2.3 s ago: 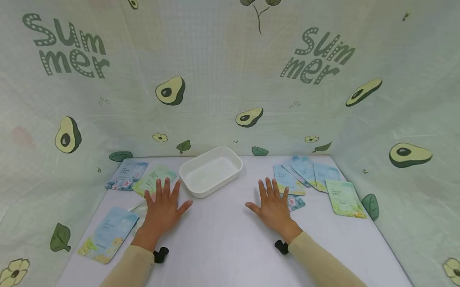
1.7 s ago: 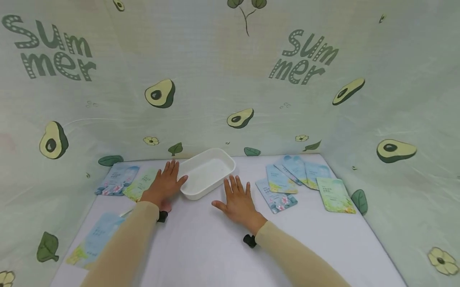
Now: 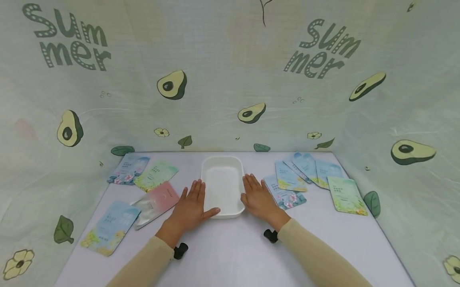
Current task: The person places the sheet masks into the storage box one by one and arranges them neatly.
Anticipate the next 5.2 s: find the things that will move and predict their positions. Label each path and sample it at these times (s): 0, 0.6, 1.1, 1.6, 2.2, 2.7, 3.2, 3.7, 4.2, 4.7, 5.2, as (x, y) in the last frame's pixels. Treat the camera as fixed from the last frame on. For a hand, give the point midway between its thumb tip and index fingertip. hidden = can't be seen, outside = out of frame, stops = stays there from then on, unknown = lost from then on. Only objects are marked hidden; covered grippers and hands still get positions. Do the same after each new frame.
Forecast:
blue sheet mask with pink flowers: (285, 193) (284, 190) (278, 190) (263, 190) (263, 191) (263, 191) (263, 189) (263, 189) (263, 186) (266, 184) (269, 173)
right hand: (244, 187) (269, 195) (277, 209) (263, 211) (260, 185) (260, 187) (262, 183) (266, 180) (268, 178) (274, 174) (278, 159)

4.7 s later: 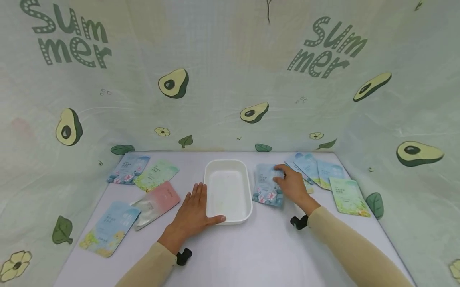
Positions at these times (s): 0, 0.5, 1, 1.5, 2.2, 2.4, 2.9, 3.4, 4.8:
blue sheet mask with pink flowers: (269, 185) (272, 174) (256, 167) (236, 176) (225, 184) (224, 186) (225, 186) (225, 187) (226, 190)
right hand: (276, 174) (280, 160) (264, 153) (240, 161) (228, 173) (229, 175) (230, 179) (231, 178) (304, 188)

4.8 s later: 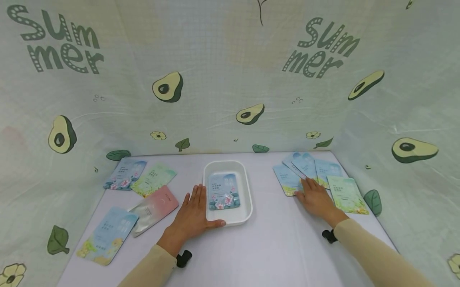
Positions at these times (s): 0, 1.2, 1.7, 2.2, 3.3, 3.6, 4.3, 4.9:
light blue sheet mask with yellow flowers: (290, 180) (272, 190) (271, 192) (271, 191) (275, 188) (276, 186) (276, 176) (250, 174)
right hand: (302, 188) (276, 187) (275, 187) (277, 187) (281, 181) (285, 178) (285, 167) (257, 165)

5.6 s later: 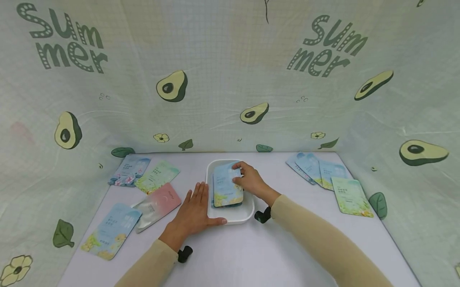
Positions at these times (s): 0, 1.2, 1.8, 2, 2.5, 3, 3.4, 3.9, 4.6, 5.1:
light blue sheet mask with yellow flowers: (333, 175) (333, 175) (333, 175) (333, 175) (333, 175) (330, 174) (314, 180) (278, 185) stops
light green sheet mask: (351, 197) (351, 197) (351, 197) (351, 197) (351, 197) (351, 197) (348, 199) (342, 199) stops
right hand: (233, 175) (228, 179) (240, 171) (257, 170) (314, 179) (322, 187) (301, 186) (270, 202) (279, 182) (281, 183)

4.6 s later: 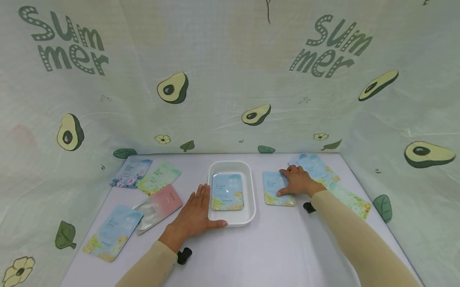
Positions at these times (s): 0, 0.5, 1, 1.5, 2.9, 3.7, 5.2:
light blue sheet mask with yellow flowers: (279, 189) (279, 190) (279, 190) (277, 185) (277, 176) (238, 179) (226, 191)
right hand: (281, 183) (283, 184) (283, 186) (285, 177) (287, 167) (247, 168) (241, 172)

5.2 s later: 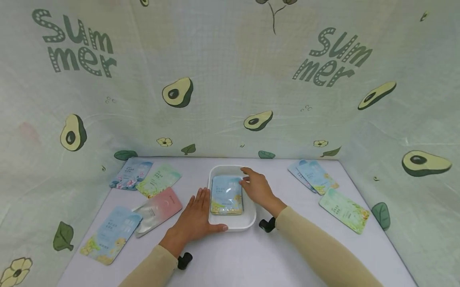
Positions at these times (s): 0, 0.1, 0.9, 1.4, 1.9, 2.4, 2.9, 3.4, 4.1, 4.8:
light blue sheet mask with yellow flowers: (318, 177) (318, 177) (318, 177) (316, 176) (310, 178) (288, 182) (282, 189) (282, 192) (282, 190) (282, 183)
right hand: (242, 176) (246, 176) (314, 187) (318, 193) (297, 193) (278, 201) (282, 194) (287, 187) (289, 185) (290, 174)

